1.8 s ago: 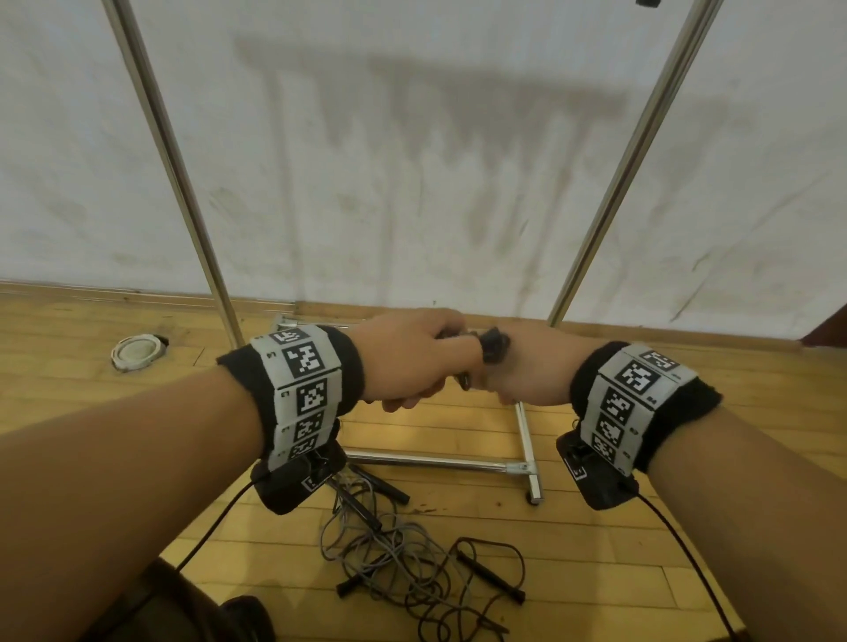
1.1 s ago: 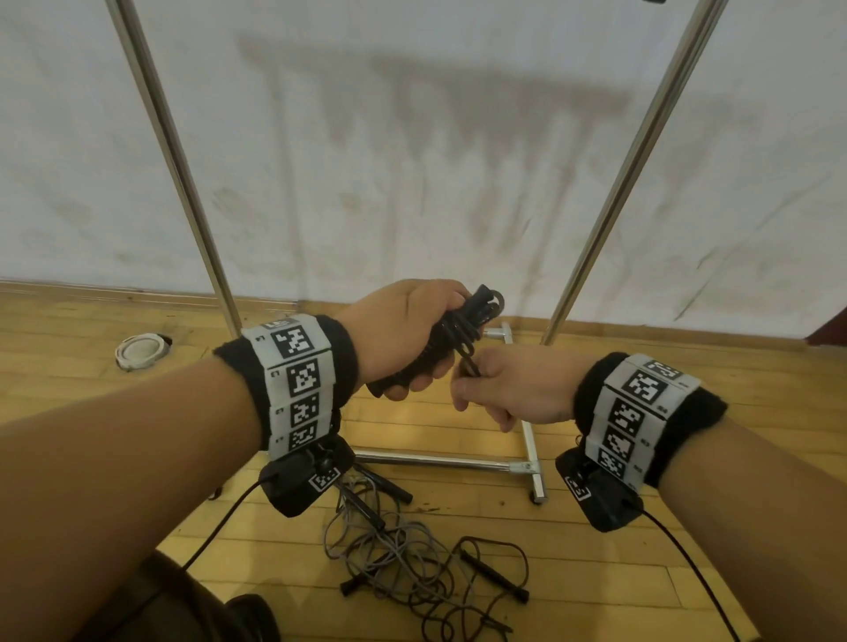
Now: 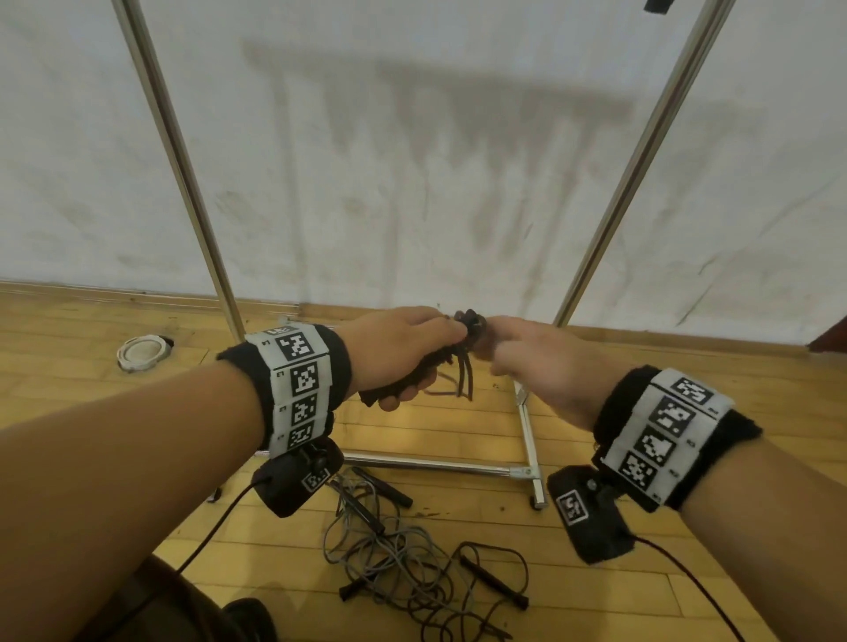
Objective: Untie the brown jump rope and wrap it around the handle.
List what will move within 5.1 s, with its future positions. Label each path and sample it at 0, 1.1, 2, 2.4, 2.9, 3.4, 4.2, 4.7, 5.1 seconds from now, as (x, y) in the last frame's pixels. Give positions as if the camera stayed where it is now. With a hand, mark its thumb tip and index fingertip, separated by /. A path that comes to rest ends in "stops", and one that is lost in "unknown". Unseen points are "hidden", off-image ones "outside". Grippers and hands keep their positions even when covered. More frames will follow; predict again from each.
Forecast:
brown jump rope: (439, 353) (438, 313) (485, 424) (437, 399) (434, 313) (463, 342) (427, 320) (416, 321) (434, 333)
left hand: (460, 325)/(454, 349) (443, 325)/(433, 300) (490, 420)/(478, 422) (446, 418)/(419, 391) (438, 370)/(440, 342) (482, 363)/(483, 350) (421, 288)/(447, 309) (411, 285)/(424, 318) (435, 296)/(463, 321)
right hand: (489, 365)/(455, 333) (440, 391)/(456, 424) (445, 355)/(470, 376) (429, 300)/(446, 333) (466, 368)/(474, 401) (471, 407)/(477, 432) (430, 376)/(437, 420) (432, 377)/(437, 409) (465, 363)/(477, 391)

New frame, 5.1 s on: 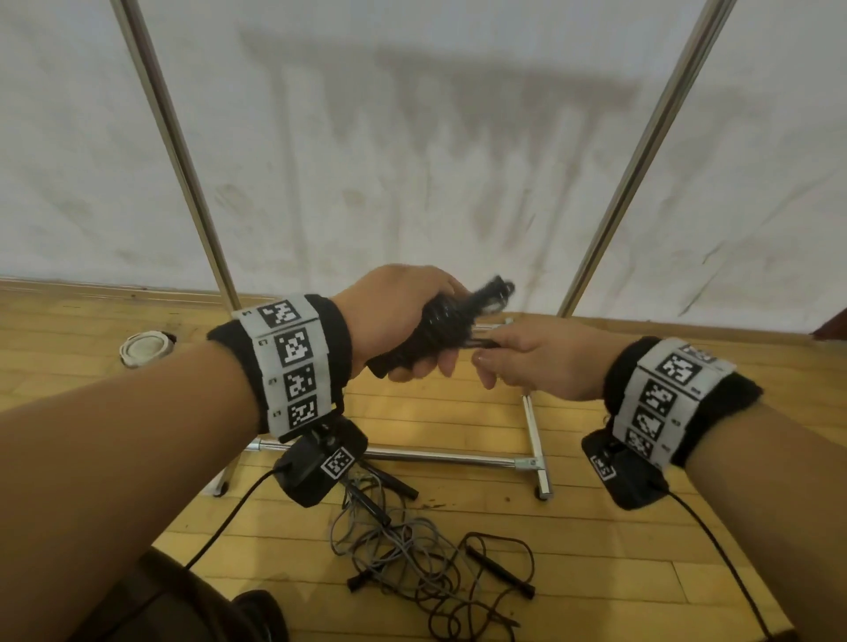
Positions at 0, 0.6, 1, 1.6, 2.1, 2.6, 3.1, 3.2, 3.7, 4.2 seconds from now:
brown jump rope: (441, 324) (454, 393) (449, 318) (472, 363) (465, 386) (451, 348) (452, 359) (453, 357) (431, 345) (428, 328)
left hand: (441, 287)/(469, 312) (499, 365)/(471, 381) (479, 357)/(464, 343) (498, 391)/(487, 378) (471, 413)/(465, 385) (459, 367)/(451, 347) (464, 377)/(464, 343) (467, 378)/(469, 347) (456, 316)/(454, 329) (446, 290)/(447, 308)
right hand: (472, 355)/(484, 383) (471, 336)/(479, 352) (473, 338)/(480, 358) (478, 400)/(486, 410) (477, 339)/(467, 356) (499, 335)/(486, 333) (498, 369)/(461, 324) (502, 364)/(476, 336) (513, 270)/(485, 275) (495, 282)/(487, 272)

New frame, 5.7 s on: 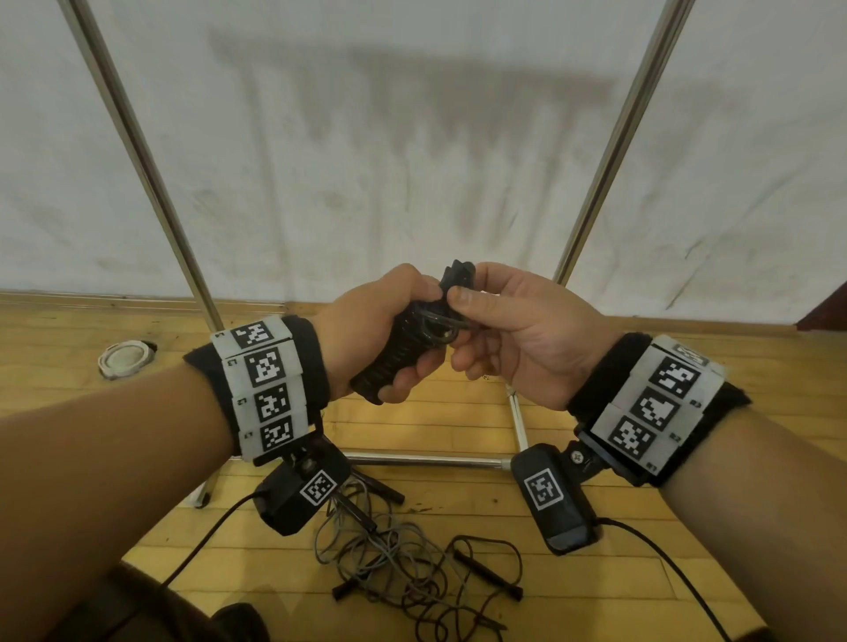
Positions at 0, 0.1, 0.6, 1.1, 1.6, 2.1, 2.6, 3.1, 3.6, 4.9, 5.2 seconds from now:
brown jump rope: (416, 331) (417, 331) (413, 337) (412, 321) (405, 290) (398, 312) (435, 315) (432, 335) (439, 341) (450, 343) (445, 352)
left hand: (440, 289)/(448, 337) (438, 285)/(452, 334) (449, 278)/(463, 343) (448, 265)/(468, 318) (425, 223)/(457, 274) (431, 257)/(429, 290) (467, 329)/(444, 319) (470, 352)/(448, 355) (481, 378)/(453, 358) (482, 295)/(472, 287) (473, 289)/(458, 292)
right hand: (449, 295)/(439, 294) (449, 296)/(450, 298) (452, 289)/(463, 316) (471, 266)/(470, 256) (457, 270)/(463, 248) (481, 293)/(474, 273) (478, 279)/(480, 272) (450, 319)/(432, 317) (439, 299)/(432, 312) (468, 259)/(449, 264) (460, 266)/(459, 258)

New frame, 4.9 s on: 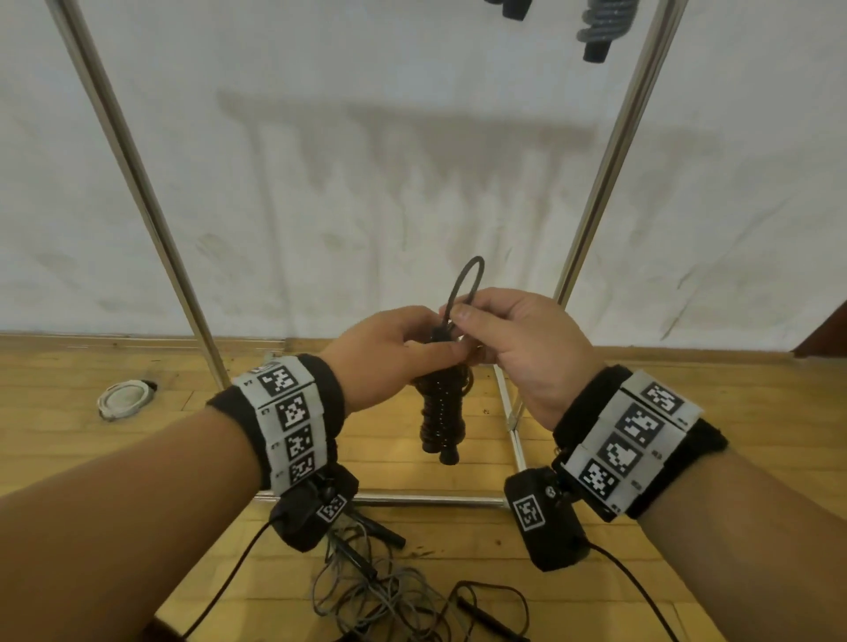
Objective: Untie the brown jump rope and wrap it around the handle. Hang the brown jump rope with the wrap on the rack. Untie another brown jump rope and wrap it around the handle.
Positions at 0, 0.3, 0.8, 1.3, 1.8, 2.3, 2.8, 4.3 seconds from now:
brown jump rope: (443, 390) (439, 400) (447, 394) (412, 270) (391, 37) outside outside hidden
left hand: (473, 345)/(464, 333) (463, 340)/(450, 341) (430, 304)/(430, 315) (432, 141)/(410, 169) outside outside outside (387, 590)/(382, 595)
right hand: (459, 309)/(441, 313) (451, 315)/(450, 308) (456, 303)/(454, 295) (447, 117)/(420, 136) outside outside outside (439, 532)/(449, 545)

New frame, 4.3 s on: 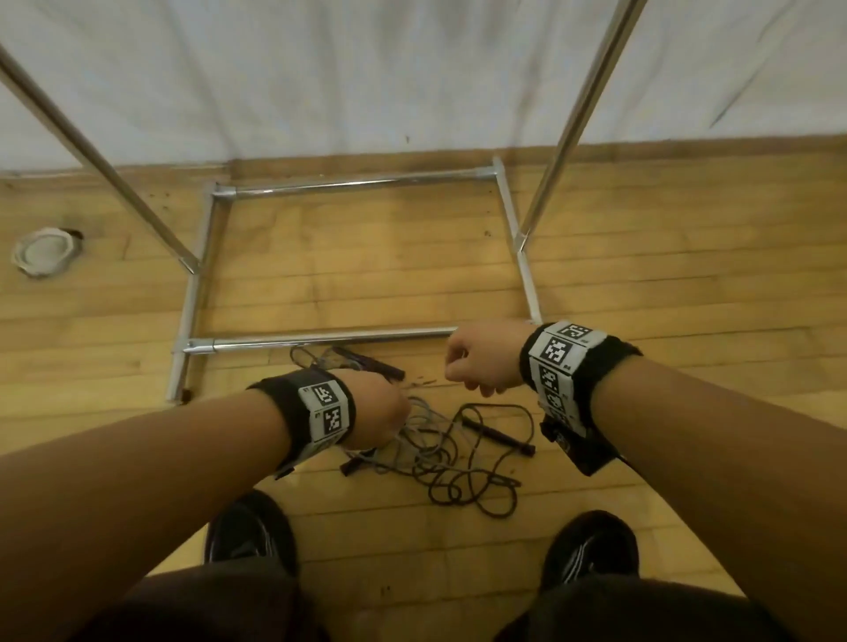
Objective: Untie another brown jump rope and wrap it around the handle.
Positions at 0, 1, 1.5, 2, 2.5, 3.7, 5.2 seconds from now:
brown jump rope: (466, 459) (466, 459) (467, 440) (520, 406) hidden hidden hidden
gray jump rope with black handles: (394, 446) (372, 396) (385, 409) (385, 409) (385, 409) (385, 409) (403, 385)
left hand: (390, 425)/(386, 429) (367, 382)/(367, 371) (461, 415)/(462, 418) (479, 339)/(465, 365) (458, 293)/(476, 308) (445, 1)/(437, 63) outside
right hand: (444, 368)/(456, 380) (478, 383)/(476, 385) (486, 443)/(491, 439) (473, 366)/(476, 365) (500, 293)/(498, 290) outside/(467, 20) (564, 156)/(576, 211)

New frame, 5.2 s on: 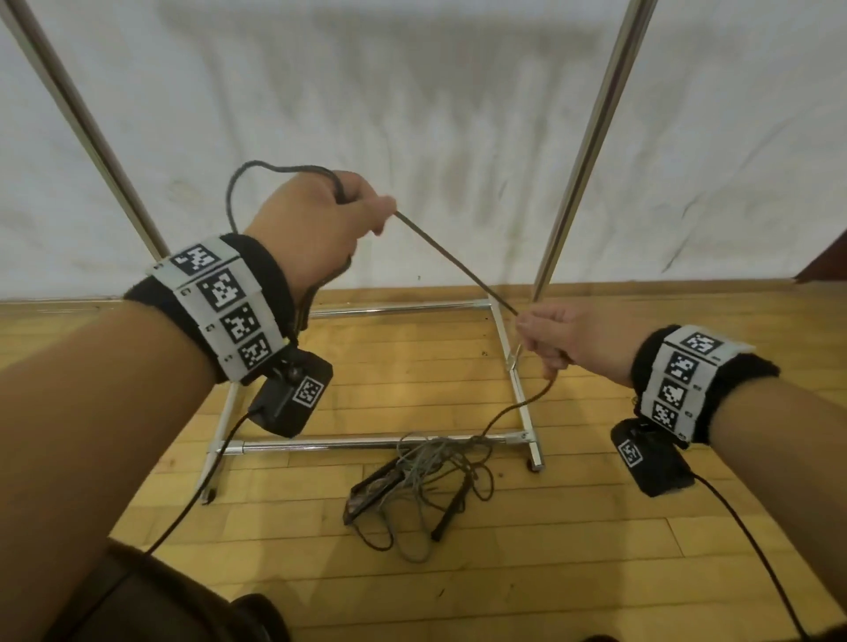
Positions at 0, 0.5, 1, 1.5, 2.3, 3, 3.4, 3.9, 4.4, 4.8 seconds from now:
brown jump rope: (458, 267) (443, 290) (445, 267) (402, 378) (421, 257) (373, 385) (415, 264) (443, 378) (431, 257) (424, 401)
gray jump rope with black handles: (408, 482) (554, 515) (562, 535) stops
left hand: (391, 196)/(377, 231) (371, 243)/(385, 234) (417, 226)/(391, 259) (325, 251)/(337, 246) (323, 178)/(313, 198) (458, 311)/(451, 337) (294, 179)/(296, 206) (468, 328)/(465, 349) (356, 193)/(360, 229) (376, 268)/(388, 255)
right hand: (517, 317)/(530, 351) (489, 264)/(503, 312) (477, 291)/(490, 328) (520, 334)/(537, 368) (527, 332)/(545, 370) (458, 294)/(472, 338) (531, 348)/(554, 378) (469, 322)/(480, 347) (514, 350)/(532, 378) (508, 361)/(525, 381)

